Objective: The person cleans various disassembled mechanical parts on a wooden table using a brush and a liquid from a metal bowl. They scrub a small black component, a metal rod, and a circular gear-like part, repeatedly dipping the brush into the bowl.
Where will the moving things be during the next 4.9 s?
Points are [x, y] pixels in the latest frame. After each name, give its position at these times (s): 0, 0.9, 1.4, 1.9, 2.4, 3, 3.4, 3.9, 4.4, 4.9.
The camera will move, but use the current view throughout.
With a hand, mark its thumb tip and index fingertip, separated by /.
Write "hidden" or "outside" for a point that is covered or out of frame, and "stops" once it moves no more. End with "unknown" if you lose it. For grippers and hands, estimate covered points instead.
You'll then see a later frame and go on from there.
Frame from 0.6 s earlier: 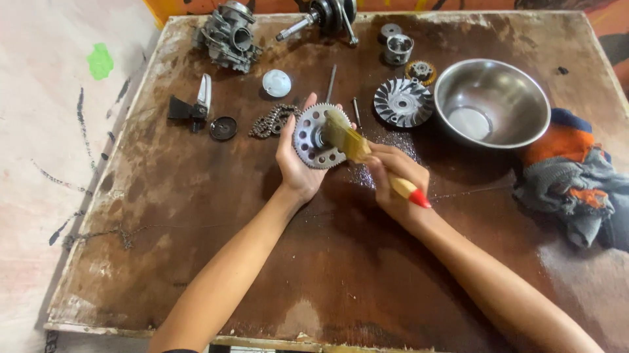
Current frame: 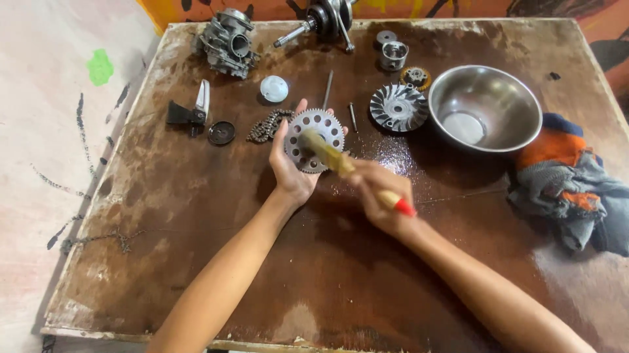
perforated metal gear: [314, 140] [319, 141] [321, 143] [302, 130] [310, 135] [306, 132] [328, 136] [334, 138] [320, 136] [317, 133]
red-tipped wooden paintbrush: [352, 172] [346, 179] [345, 173] [347, 189] [353, 186] [354, 182] [530, 88] [527, 66] [387, 136] [403, 143]
left hand: [281, 119]/[308, 98] [290, 118]/[317, 98] [287, 119]/[316, 98] [260, 118]/[285, 90] [272, 117]/[294, 93] [270, 119]/[307, 105] [288, 117]/[335, 112] [309, 125]/[332, 116] [289, 122]/[323, 117] [285, 118]/[319, 113]
right hand: [348, 179]/[346, 173] [352, 180]/[350, 176] [343, 177]/[345, 169] [346, 192]/[345, 188] [359, 175]/[354, 167] [351, 184]/[346, 173] [530, 57]/[532, 78] [549, 39]/[531, 57] [379, 140]/[380, 143] [409, 137]/[411, 144]

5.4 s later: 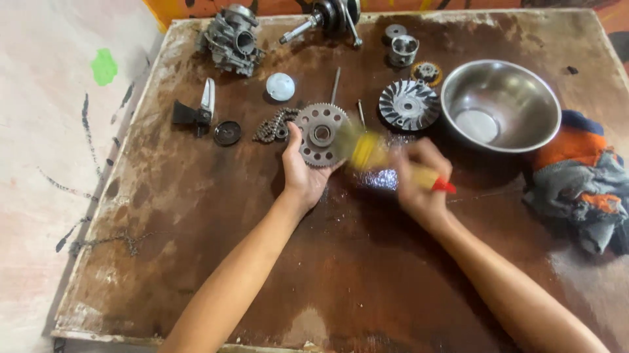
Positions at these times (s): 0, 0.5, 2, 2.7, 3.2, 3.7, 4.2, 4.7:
perforated metal gear: [321, 134] [326, 140] [345, 148] [316, 133] [329, 140] [345, 144] [310, 135] [326, 134]
red-tipped wooden paintbrush: [391, 161] [383, 180] [389, 154] [385, 158] [390, 164] [366, 191] [379, 170] [392, 159]
left hand: [287, 125]/[322, 118] [290, 125]/[327, 119] [311, 124]/[353, 127] [275, 129]/[311, 113] [286, 122]/[323, 107] [305, 124]/[340, 110] [269, 130]/[305, 115] [279, 124]/[324, 116]
right hand: [395, 155]/[399, 162] [397, 155]/[401, 164] [388, 154]/[389, 161] [387, 159]/[389, 168] [400, 153]/[400, 163] [376, 174]/[378, 179] [371, 169]/[375, 174] [389, 156]/[389, 165]

